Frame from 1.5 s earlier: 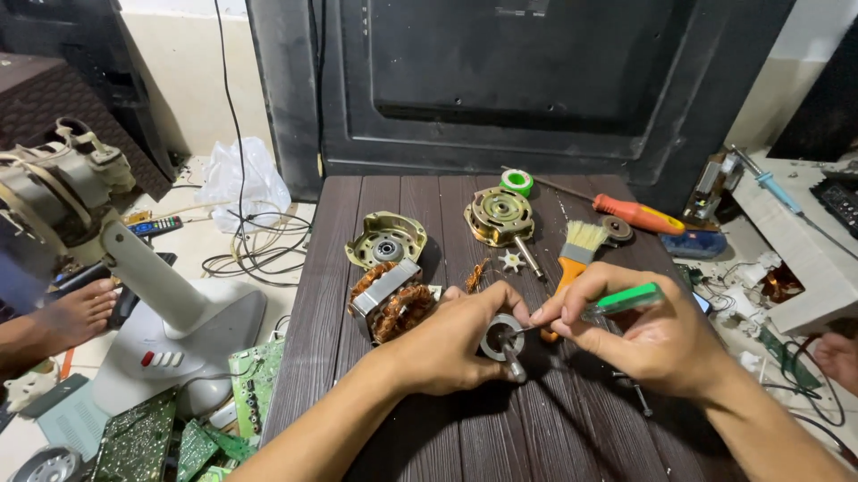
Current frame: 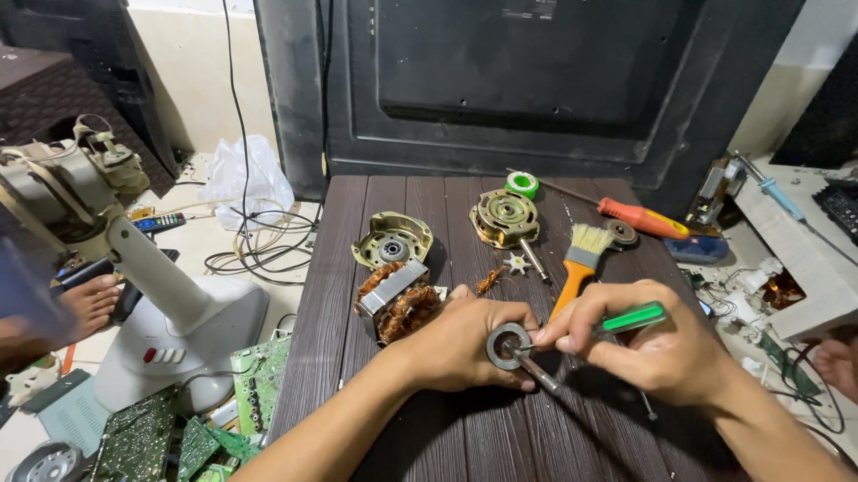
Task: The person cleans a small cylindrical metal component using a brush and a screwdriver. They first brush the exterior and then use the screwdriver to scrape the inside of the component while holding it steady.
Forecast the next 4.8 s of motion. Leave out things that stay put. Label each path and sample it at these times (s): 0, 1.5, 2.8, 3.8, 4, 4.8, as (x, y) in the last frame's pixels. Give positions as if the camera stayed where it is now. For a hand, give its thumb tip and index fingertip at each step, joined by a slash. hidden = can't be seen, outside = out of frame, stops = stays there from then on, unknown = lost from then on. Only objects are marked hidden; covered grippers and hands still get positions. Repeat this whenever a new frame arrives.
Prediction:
cylindrical metal rotor with shaft: (509, 347) (506, 332) (505, 326) stops
left hand: (534, 394)/(528, 349) (537, 382)/(525, 332) (538, 373)/(525, 326) stops
right hand: (571, 348)/(574, 354) (574, 340)/(567, 343) (567, 333)/(565, 339) (562, 341)/(557, 344) (555, 341)/(553, 342) (555, 347)/(546, 344)

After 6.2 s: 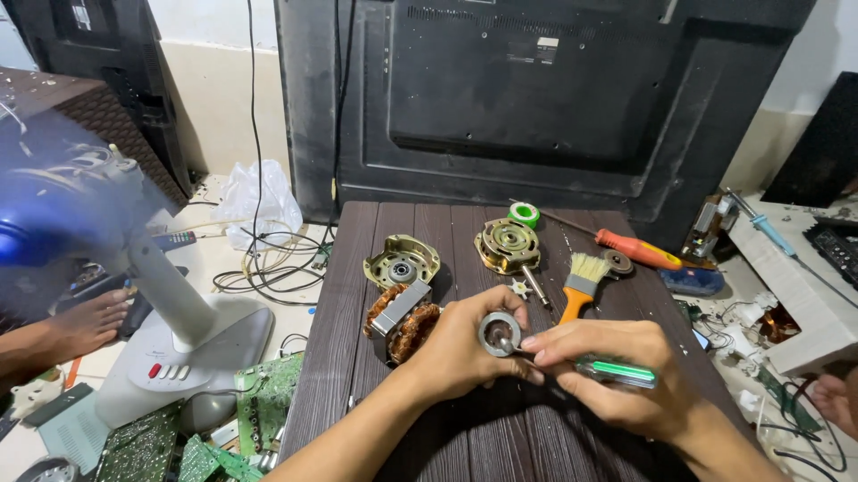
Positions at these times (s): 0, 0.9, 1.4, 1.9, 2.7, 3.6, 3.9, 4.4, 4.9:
green-handled screwdriver: (593, 366) (601, 350) (596, 342) (603, 338) (600, 353) (580, 359) (579, 357) (589, 363) (600, 356)
left hand: (540, 384)/(525, 329) (543, 365)/(529, 328) (536, 370)/(528, 329) (539, 372)/(530, 331) stops
right hand: (550, 368)/(539, 360) (558, 356)/(561, 353) (555, 347)/(559, 347) (557, 348)/(563, 349) (556, 354)/(564, 355) (547, 360)/(548, 352) (546, 357)/(547, 350) (545, 362)/(554, 360) (558, 366)/(556, 366)

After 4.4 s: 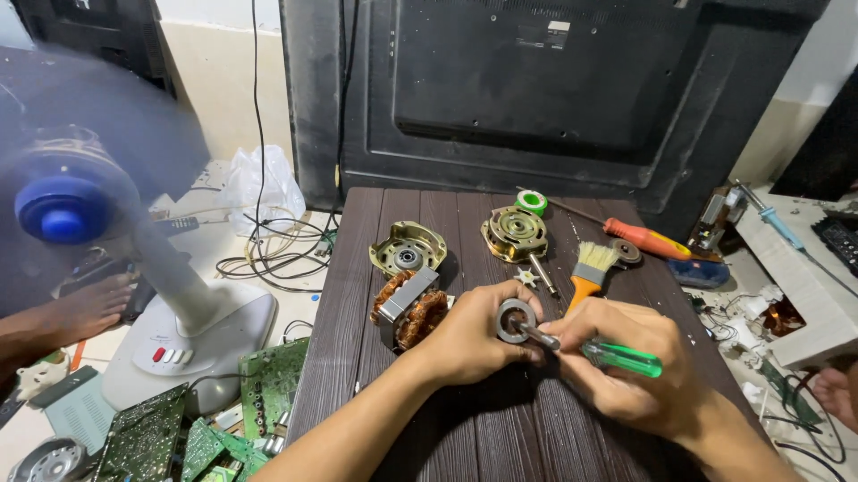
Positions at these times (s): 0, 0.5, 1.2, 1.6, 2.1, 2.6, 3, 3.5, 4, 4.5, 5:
green-handled screwdriver: (599, 351) (610, 344) (600, 341) (607, 341) (611, 344) (607, 349) (607, 348) (601, 357) (587, 373) (585, 368) (596, 370)
right hand: (554, 349)/(563, 348) (567, 354)/(565, 354) (557, 348)/(565, 348) (557, 352)/(566, 349) (561, 355)/(565, 351) (559, 355)/(564, 353) (558, 355)/(563, 352) (547, 354)/(562, 351) (540, 363)/(545, 362) (540, 360)/(543, 358) (537, 352)/(550, 357)

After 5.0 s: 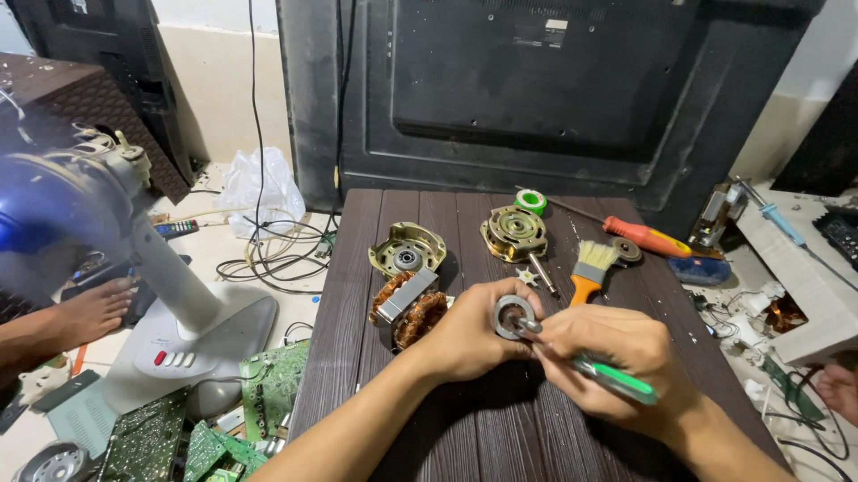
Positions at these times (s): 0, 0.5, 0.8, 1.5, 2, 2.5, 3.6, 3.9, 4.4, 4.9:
green-handled screwdriver: (595, 368) (594, 371) (592, 373) (587, 372) (588, 374) (590, 374) (596, 372) (609, 357) stops
right hand: (537, 351)/(549, 356) (535, 352)/(552, 358) (532, 353)/(548, 359) (534, 350)/(547, 358) (534, 353)/(550, 359) (537, 350)/(551, 358) (545, 353)/(556, 360) (553, 350)/(562, 355) stops

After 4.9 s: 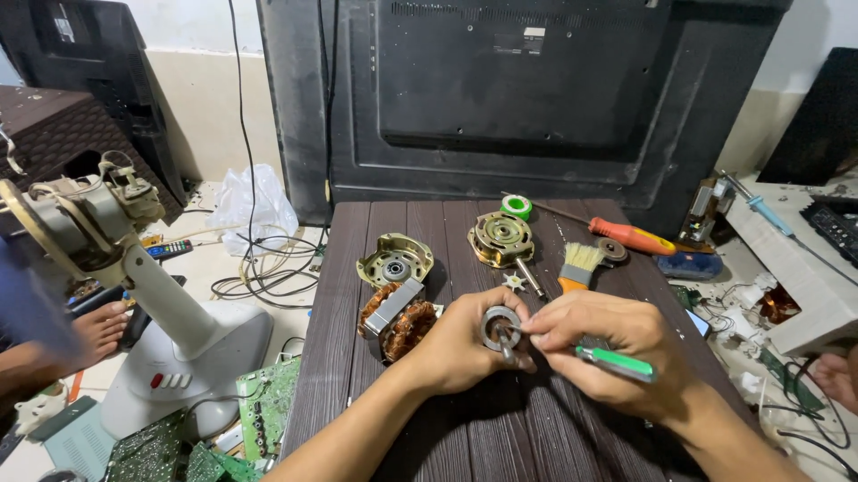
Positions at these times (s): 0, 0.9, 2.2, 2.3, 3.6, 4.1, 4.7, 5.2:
green-handled screwdriver: (593, 355) (595, 344) (575, 359) (573, 356) (573, 355) (577, 356) (565, 371) (575, 364)
left hand: (537, 371)/(529, 329) (536, 370)/(529, 326) (535, 351)/(521, 312) stops
right hand: (542, 354)/(549, 355) (542, 347)/(551, 349) (523, 349)/(530, 344) (523, 348)/(530, 343) (524, 344)/(531, 344) (528, 345)/(531, 344) (523, 348)/(529, 345) (525, 351)/(535, 350)

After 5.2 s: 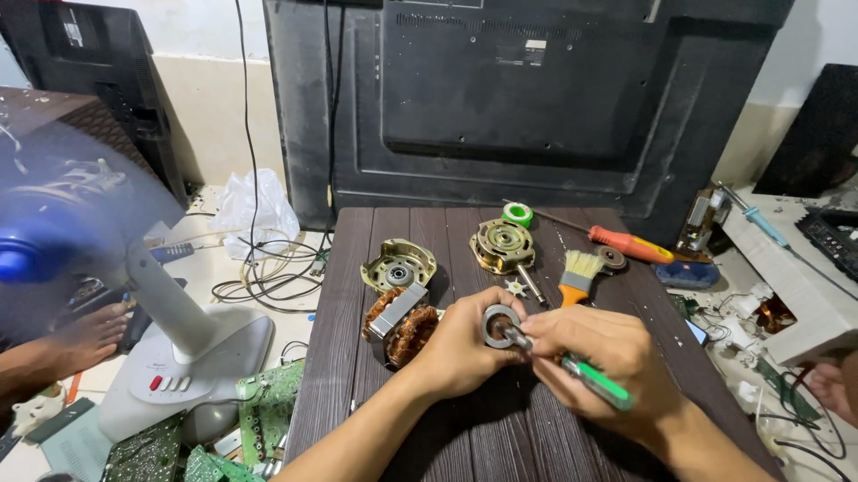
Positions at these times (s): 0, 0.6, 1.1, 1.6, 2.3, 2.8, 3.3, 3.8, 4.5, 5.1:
cylindrical metal rotor with shaft: (501, 327) (506, 333) (504, 336) (527, 351) (523, 341) (507, 341) (500, 337) stops
green-handled screwdriver: (578, 368) (583, 379) (618, 353) (656, 327) (655, 343) (590, 376) (574, 404) (579, 417) (569, 399) (562, 399)
left hand: (533, 358)/(525, 322) (532, 368)/(528, 332) (530, 373)/(529, 337) (562, 359)/(560, 342) (569, 375)/(539, 331) (549, 381)/(532, 341) (529, 367)/(522, 342) (527, 365)/(521, 341) (529, 361)/(522, 341) (526, 354)/(524, 339)
right hand: (529, 355)/(539, 354) (534, 367)/(542, 372) (558, 358)/(566, 358) (595, 292)/(601, 297) (586, 324)/(597, 333) (534, 369)/(545, 371) (518, 372)/(531, 374) (530, 387)/(531, 380) (516, 373)/(525, 372) (512, 364)/(524, 369)

